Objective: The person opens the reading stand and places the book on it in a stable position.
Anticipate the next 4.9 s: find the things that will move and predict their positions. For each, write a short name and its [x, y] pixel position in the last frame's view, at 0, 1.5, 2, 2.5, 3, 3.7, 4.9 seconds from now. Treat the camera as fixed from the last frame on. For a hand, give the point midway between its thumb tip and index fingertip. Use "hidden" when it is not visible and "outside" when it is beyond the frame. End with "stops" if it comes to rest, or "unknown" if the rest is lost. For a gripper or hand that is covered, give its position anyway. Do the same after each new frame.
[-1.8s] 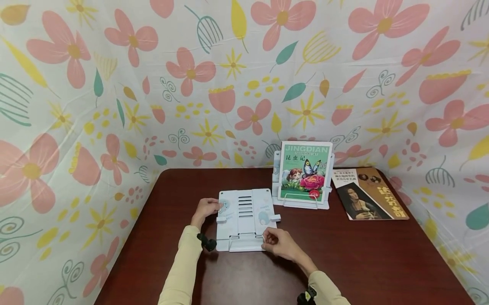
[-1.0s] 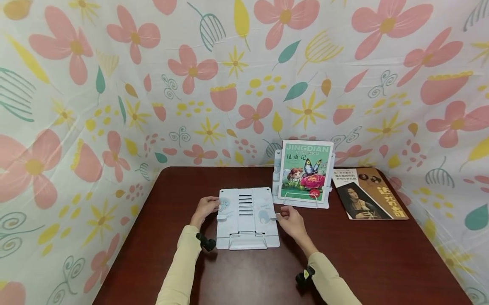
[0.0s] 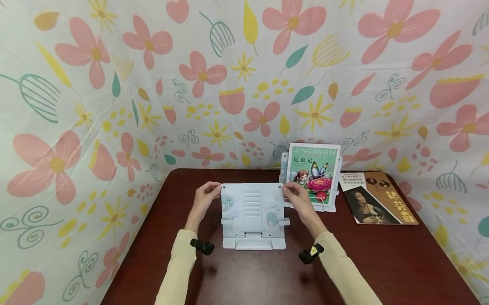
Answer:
pale blue folding reading stand: [253, 214] [251, 232] [250, 231] [245, 227] [245, 226] [246, 225] [264, 228]
left hand: [229, 186] [222, 213] [231, 198] [244, 195] [246, 195] [246, 195] [277, 194]
right hand: [291, 188] [294, 229] [272, 234] [253, 226] [253, 224] [285, 238] [288, 236]

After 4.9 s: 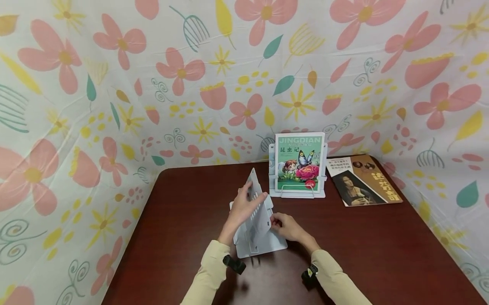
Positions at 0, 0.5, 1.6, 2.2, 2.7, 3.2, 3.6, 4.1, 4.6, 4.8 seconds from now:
pale blue folding reading stand: [255, 220] [257, 220] [255, 217] [252, 217] [245, 216] [240, 212] [240, 207] stops
left hand: [266, 186] [264, 186] [250, 186] [248, 187] [235, 190] [223, 194] [219, 197] [216, 204] [208, 196] [237, 196]
right hand: [280, 226] [297, 212] [336, 199] [272, 238] [270, 235] [271, 225] [276, 209] [279, 194] [354, 191] [355, 192]

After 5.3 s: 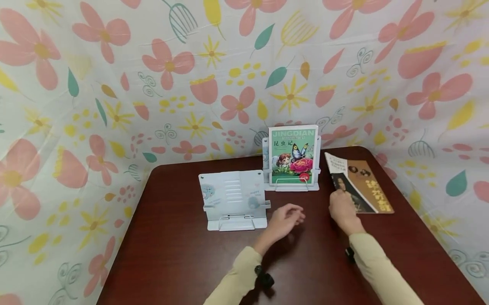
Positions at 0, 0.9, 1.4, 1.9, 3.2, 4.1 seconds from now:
brown book with portrait cover: [358, 183] [338, 201] [322, 184] [262, 161] [230, 190] [228, 187]
left hand: [309, 210] [324, 202] [297, 183] [242, 164] [216, 193] [218, 210]
right hand: [344, 202] [373, 214] [348, 202] [301, 171] [271, 190] [265, 210]

